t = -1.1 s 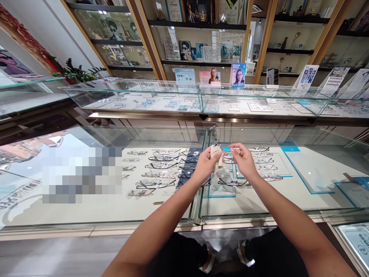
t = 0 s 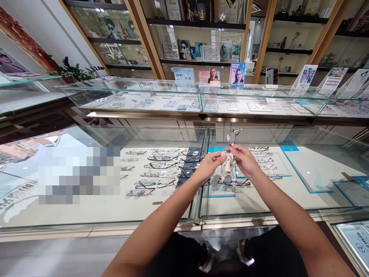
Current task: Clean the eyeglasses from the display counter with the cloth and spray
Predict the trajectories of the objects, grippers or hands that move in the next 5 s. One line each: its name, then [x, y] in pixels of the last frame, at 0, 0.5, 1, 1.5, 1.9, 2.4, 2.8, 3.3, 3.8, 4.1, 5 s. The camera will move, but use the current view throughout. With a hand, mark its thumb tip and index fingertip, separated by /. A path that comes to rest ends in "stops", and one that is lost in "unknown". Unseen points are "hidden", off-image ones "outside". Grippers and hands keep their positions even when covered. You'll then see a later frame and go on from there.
beige cleaning cloth: [227, 165] [227, 168] [226, 166] [224, 163] [218, 161] [217, 157] [218, 156] [219, 158] [215, 160] [217, 157] [214, 155]
thin dark-rimmed eyeglasses: [231, 145] [229, 146] [228, 146] [229, 146] [228, 147] [225, 154] [225, 155] [225, 156] [222, 157] stops
left hand: [229, 154]/[228, 160] [229, 156]/[230, 163] [232, 159]/[231, 160] [226, 152]/[229, 158] [216, 143]/[224, 145] [216, 144]/[216, 150] [223, 151]/[223, 152] [226, 154]/[224, 153] [219, 146]/[220, 152] [219, 147]/[222, 147] [223, 151]/[221, 150]
right hand: [230, 148]/[230, 151] [228, 150]/[228, 153] [226, 150]/[225, 155] [227, 151]/[224, 154] [231, 150]/[229, 155] [226, 155]/[224, 160] [224, 156]/[225, 162] [222, 158]/[223, 164] [219, 161]/[221, 167] [223, 155]/[225, 163] [219, 160]/[219, 168]

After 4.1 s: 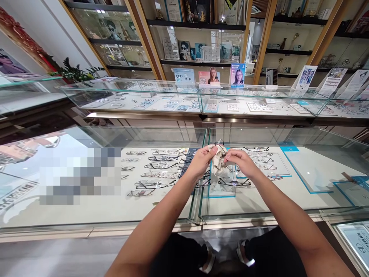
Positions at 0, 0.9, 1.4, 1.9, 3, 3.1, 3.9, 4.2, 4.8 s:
beige cleaning cloth: [217, 158] [214, 156] [215, 154] [214, 156] [215, 155] [215, 157] [206, 155] [210, 158] [209, 158]
thin dark-rimmed eyeglasses: [224, 157] [222, 159] [224, 158] [225, 159] [224, 159] [223, 159] [231, 149] [228, 156] [229, 155]
left hand: [219, 147]/[222, 148] [222, 151]/[221, 151] [225, 155]/[224, 147] [219, 148]/[221, 154] [225, 157]/[221, 153] [224, 153]/[219, 156] [220, 150]/[212, 156] [226, 158]/[219, 140] [226, 158]/[218, 144]
right hand: [223, 155]/[225, 163] [219, 161]/[219, 168] [224, 156]/[224, 164] [223, 159]/[224, 167] [223, 159]/[223, 168] [221, 162]/[221, 170] [234, 147]/[233, 156] [230, 153]/[232, 163] [234, 150]/[234, 156]

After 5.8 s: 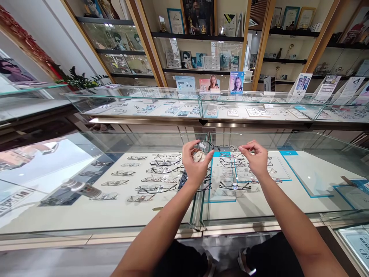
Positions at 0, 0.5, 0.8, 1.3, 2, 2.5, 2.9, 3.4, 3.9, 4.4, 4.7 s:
beige cleaning cloth: [198, 156] [185, 140] [180, 127] [188, 129] [186, 128] stops
thin dark-rimmed eyeglasses: [218, 148] [210, 126] [212, 107] [223, 111] [222, 111] [222, 110] stops
left hand: [212, 150]/[199, 142] [205, 130]/[182, 119] [208, 111]/[176, 99] [216, 116]/[192, 107] [219, 116]/[190, 108] [220, 117]/[188, 105] [220, 119]/[190, 103] stops
right hand: [240, 146]/[242, 149] [247, 128]/[250, 132] [250, 120]/[262, 93] [243, 122]/[249, 103] [243, 121]/[247, 104] [243, 119]/[245, 101] [243, 118]/[248, 100] stops

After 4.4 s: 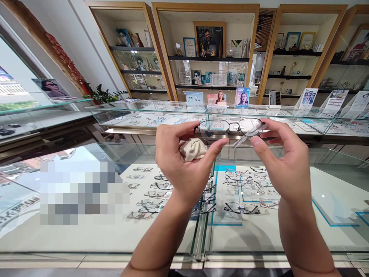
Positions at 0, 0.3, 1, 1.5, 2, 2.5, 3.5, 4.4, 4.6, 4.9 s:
left hand: [229, 140]/[201, 123] [228, 139]/[201, 125] [230, 140]/[201, 124] [229, 141]/[200, 125] [229, 140]/[200, 123] [223, 132]/[202, 117] [221, 137]/[191, 116] [225, 134]/[201, 117] [225, 133]/[201, 117] [226, 133]/[201, 114]
right hand: [252, 136]/[257, 121] [252, 136]/[256, 121] [251, 137]/[256, 121] [251, 136]/[256, 122] [251, 136]/[256, 121] [254, 138]/[263, 116] [264, 124]/[255, 122] [261, 121]/[254, 124] [262, 121]/[255, 126] [267, 129]/[258, 129]

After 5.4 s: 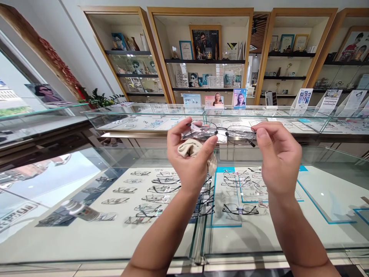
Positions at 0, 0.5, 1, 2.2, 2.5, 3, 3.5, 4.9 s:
beige cleaning cloth: [192, 150] [190, 153] [214, 179] [201, 149] [192, 158] [208, 172] [219, 182] [206, 180]
thin dark-rimmed eyeglasses: [221, 134] [218, 134] [225, 140] [250, 124] [231, 150] [235, 180] [236, 189] hidden
left hand: [217, 136]/[192, 118] [215, 135]/[185, 123] [226, 134]/[228, 144] [221, 145]/[213, 142] [202, 160]/[204, 163] [213, 173]/[212, 180] [218, 183]/[216, 194] [212, 182]/[201, 190]
right hand: [259, 128]/[251, 133] [253, 127]/[247, 133] [229, 150]/[226, 131] [245, 129]/[250, 134] [237, 152]/[243, 157] [237, 181]/[240, 184] [238, 192]/[240, 195] [261, 199]/[256, 207]

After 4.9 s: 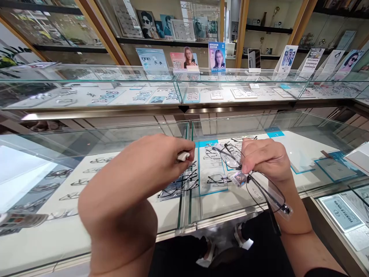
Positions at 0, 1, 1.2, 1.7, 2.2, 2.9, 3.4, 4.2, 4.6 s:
beige cleaning cloth: [183, 156] [191, 158] [194, 161] [194, 163] [192, 163] [179, 142] [191, 165] [192, 165] [193, 162]
thin metal-framed eyeglasses: [215, 152] [215, 152] [215, 152] [215, 152] [217, 150] [219, 140] [207, 147] [200, 155] [202, 158]
left hand: [191, 157]/[178, 167] [195, 158]/[193, 168] [202, 160]/[195, 171] [204, 161]/[198, 172] [202, 161]/[197, 173] [198, 141]/[190, 144] [208, 147]/[198, 148] [211, 147]/[205, 147] [210, 146]/[203, 150]
right hand: [245, 168]/[241, 175] [225, 165]/[224, 169] [225, 166]/[223, 169] [223, 155]/[220, 155] [225, 146]/[220, 148] [222, 138]/[216, 138] [216, 144]/[209, 146] [213, 149]/[209, 151] [211, 147]/[212, 145]

